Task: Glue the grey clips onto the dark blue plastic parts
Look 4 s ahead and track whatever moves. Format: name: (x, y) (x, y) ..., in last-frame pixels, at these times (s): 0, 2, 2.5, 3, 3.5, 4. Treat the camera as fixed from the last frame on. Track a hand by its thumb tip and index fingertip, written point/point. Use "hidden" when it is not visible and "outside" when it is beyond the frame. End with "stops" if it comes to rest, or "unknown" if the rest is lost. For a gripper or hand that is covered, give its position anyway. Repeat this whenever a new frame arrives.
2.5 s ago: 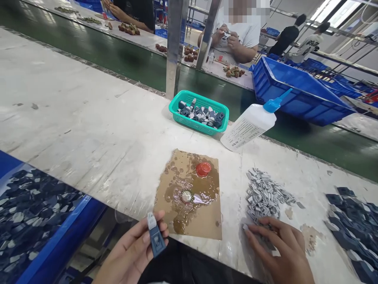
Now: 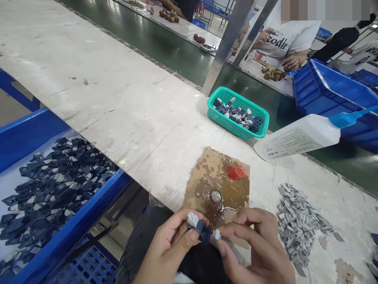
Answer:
right hand: (220, 236)/(222, 231) outside outside outside outside outside

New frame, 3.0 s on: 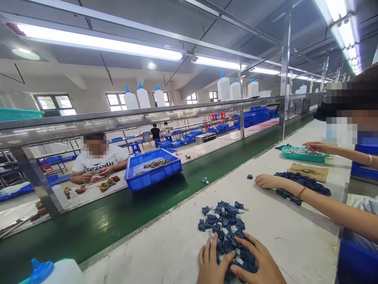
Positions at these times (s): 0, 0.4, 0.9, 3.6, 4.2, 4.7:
bunch of dark blue plastic parts: (229, 245) (226, 246) (221, 244) (217, 222) stops
dark blue plastic part with grey clips: (205, 181) (205, 181) (205, 181) (162, 207) (154, 207) (151, 205)
left hand: (241, 278)/(233, 252) (223, 270)/(224, 248) (223, 249)/(220, 240) (165, 209)/(161, 204) (151, 204)/(153, 202) (147, 202)/(149, 200)
right hand: (233, 262)/(233, 239) (229, 232)/(226, 231) (222, 235)/(220, 233) (234, 211)/(234, 209) stops

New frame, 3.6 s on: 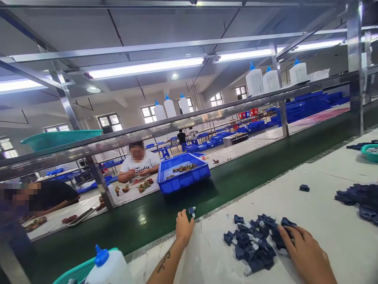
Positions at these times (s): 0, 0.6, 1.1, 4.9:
dark blue plastic part with grey clips: (191, 213) (183, 212) (180, 209) (156, 245)
left hand: (194, 215)/(190, 209) (181, 207)/(182, 206) (176, 206)/(178, 203) (214, 240)/(207, 220)
right hand: (282, 231)/(281, 228) (282, 229)/(283, 228) (281, 230)/(283, 229) (284, 220)/(287, 217)

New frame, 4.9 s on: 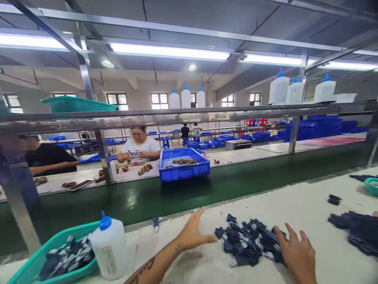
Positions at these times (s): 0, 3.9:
bunch of dark blue plastic parts: (248, 240) (248, 249)
left hand: (210, 230)/(205, 211) (239, 267)/(236, 254)
right hand: (277, 226)/(279, 225) (273, 266)/(265, 258)

